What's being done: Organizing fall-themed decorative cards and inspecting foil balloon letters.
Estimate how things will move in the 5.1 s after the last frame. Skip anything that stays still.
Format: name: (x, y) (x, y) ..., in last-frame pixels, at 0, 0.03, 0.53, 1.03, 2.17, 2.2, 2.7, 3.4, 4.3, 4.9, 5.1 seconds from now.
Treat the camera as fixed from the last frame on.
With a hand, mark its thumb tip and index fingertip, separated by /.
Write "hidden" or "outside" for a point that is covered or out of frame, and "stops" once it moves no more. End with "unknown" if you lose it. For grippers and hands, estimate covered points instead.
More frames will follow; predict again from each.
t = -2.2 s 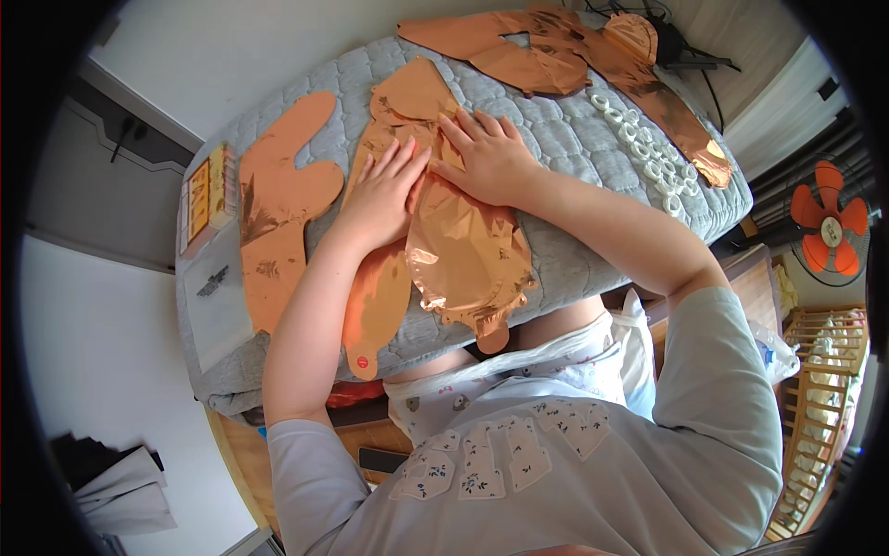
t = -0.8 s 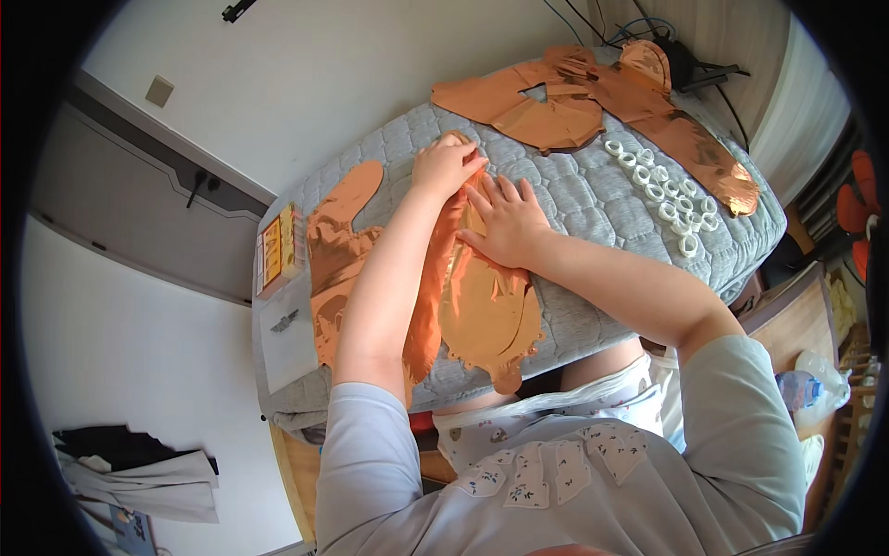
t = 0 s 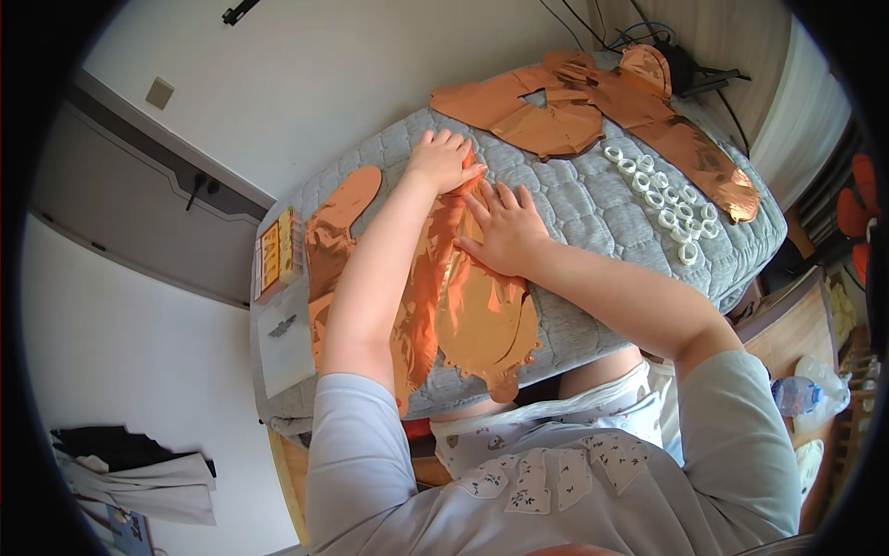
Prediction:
left hand: (480, 168)/(467, 140) (481, 167)/(467, 140) (481, 159)/(474, 123) (517, 303)/(516, 288) (474, 173)/(478, 164) (474, 169)/(475, 159) (482, 167)/(474, 155) (482, 164)/(473, 144) (441, 345)/(462, 328) (502, 329)/(528, 302) (496, 324)/(491, 270)

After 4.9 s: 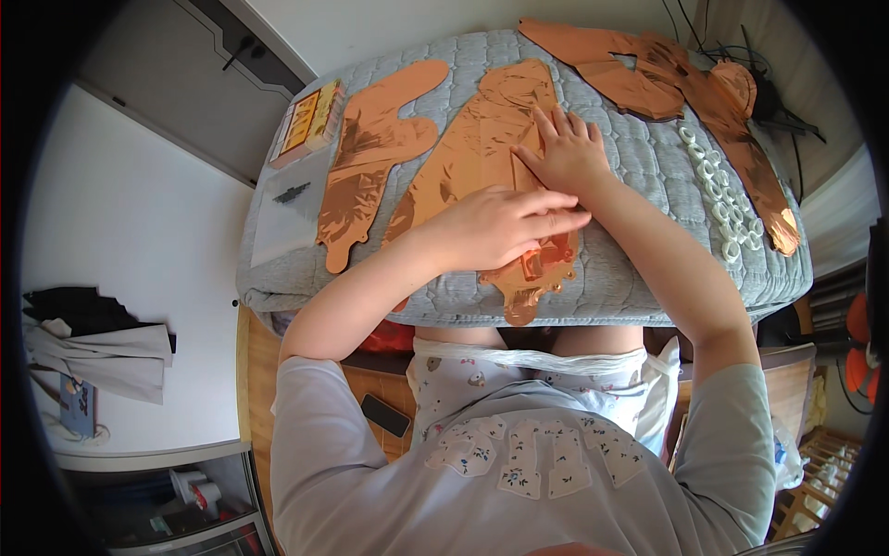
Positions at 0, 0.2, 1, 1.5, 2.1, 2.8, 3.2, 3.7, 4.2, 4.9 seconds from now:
copper foil letter balloon: (497, 181) (500, 170) (505, 187) (504, 192) (500, 191) (496, 189) (523, 180) (522, 185) (527, 184) (530, 189)
left hand: (535, 252)/(573, 232) (531, 244)/(547, 185) (521, 251)/(520, 148) (524, 252)/(520, 158) (512, 303)/(516, 281) (405, 253)/(393, 251) (513, 217)/(503, 208) (497, 163)/(488, 120) (514, 198)/(496, 126) (510, 186)/(500, 129)
right hand: (515, 149)/(541, 104) (518, 150)/(543, 105) (516, 157)/(544, 103) (511, 170)/(544, 105) unknown

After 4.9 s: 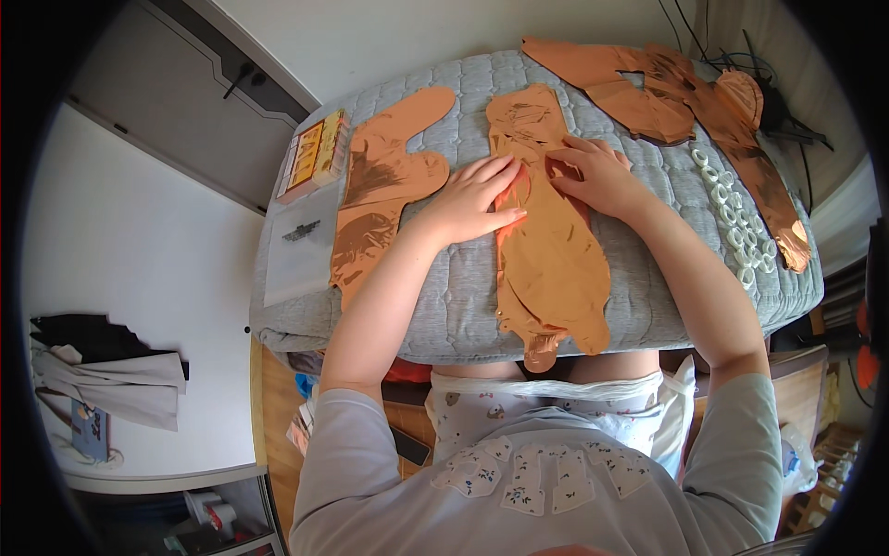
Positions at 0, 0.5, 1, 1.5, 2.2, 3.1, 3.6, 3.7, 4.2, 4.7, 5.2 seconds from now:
right hand: (560, 183)/(554, 155) (561, 185)/(563, 157) (537, 204)/(528, 191) (529, 309)/(504, 259) (523, 311)/(501, 259) (521, 313)/(498, 260) (557, 205)/(537, 206) (576, 181)/(564, 179) (583, 191)/(574, 182) (615, 271)/(590, 257) (626, 300)/(595, 284)

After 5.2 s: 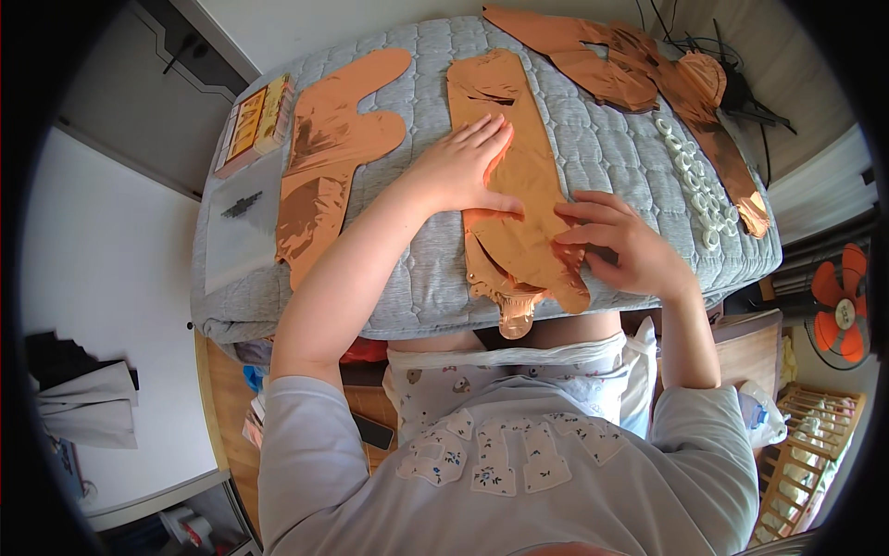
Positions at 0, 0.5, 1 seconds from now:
left hand: (516, 212)/(507, 123) (517, 213)/(505, 116) (512, 190)/(507, 111)
right hand: (597, 260)/(566, 243) (556, 236)/(539, 225) (527, 252)/(521, 235)

